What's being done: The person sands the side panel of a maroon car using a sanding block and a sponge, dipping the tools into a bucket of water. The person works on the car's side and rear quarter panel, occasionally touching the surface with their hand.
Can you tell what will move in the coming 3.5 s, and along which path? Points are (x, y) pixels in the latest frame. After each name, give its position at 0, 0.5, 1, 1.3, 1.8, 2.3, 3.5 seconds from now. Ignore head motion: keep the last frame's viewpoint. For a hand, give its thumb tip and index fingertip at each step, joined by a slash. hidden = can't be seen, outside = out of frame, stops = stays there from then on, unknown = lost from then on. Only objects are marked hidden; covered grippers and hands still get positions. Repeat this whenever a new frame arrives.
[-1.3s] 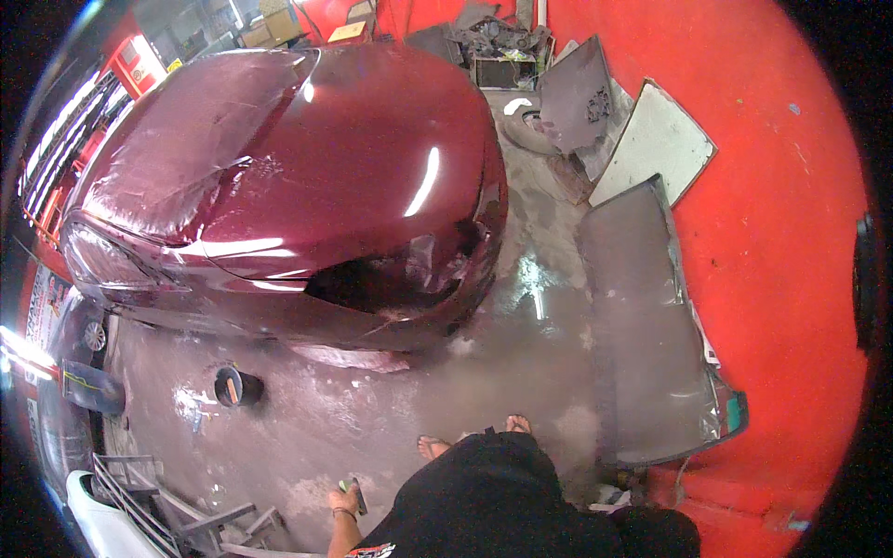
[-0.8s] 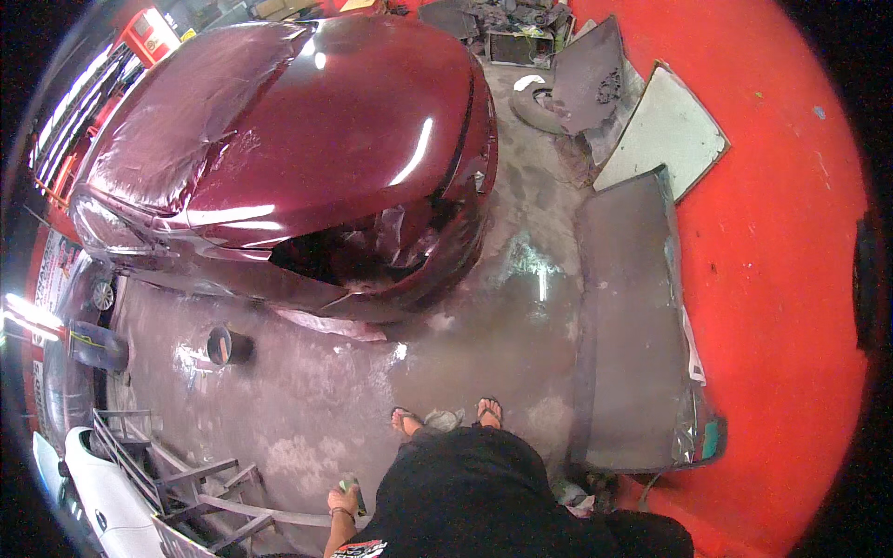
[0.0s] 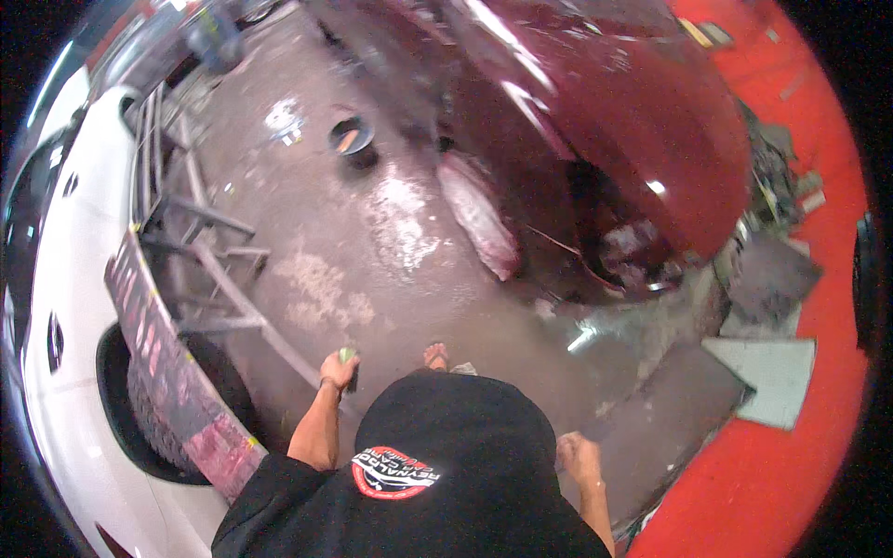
green sponge with sandpaper: (349, 365) (387, 256) (300, 268) (297, 357) (276, 284) (251, 211) (319, 239)
left hand: (357, 359)/(346, 359) (390, 242)/(395, 241) (303, 256)/(298, 261) (300, 344)/(289, 358) (281, 273)/(274, 285) (256, 205)/(251, 213) (318, 246)/(315, 235)
right hand: (561, 442)/(564, 442) (453, 285)/(454, 280) (461, 241)/(466, 243) (477, 238)/(477, 242) (419, 181)/(422, 186) (403, 202)/(409, 209) (375, 363)/(378, 362)

